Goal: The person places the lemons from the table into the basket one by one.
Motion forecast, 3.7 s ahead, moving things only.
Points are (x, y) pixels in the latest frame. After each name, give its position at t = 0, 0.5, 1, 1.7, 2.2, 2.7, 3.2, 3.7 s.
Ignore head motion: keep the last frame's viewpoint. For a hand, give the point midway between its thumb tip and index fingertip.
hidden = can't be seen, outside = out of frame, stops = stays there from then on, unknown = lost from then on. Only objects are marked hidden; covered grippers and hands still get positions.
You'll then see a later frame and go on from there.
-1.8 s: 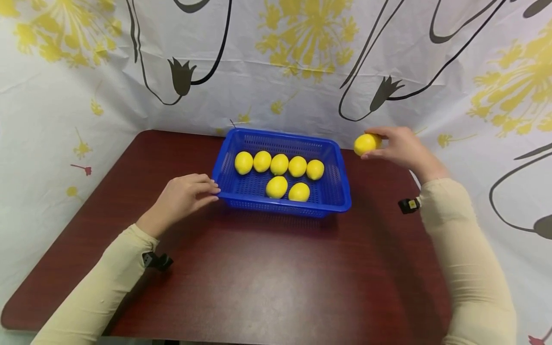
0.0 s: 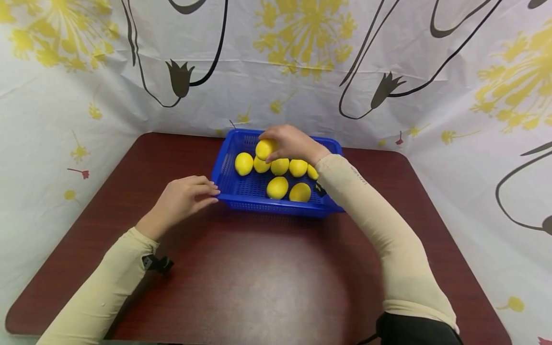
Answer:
yellow lemon: (267, 149) (259, 165) (258, 175) (256, 181) stops
right hand: (266, 151) (259, 165) (259, 176) (257, 182) stops

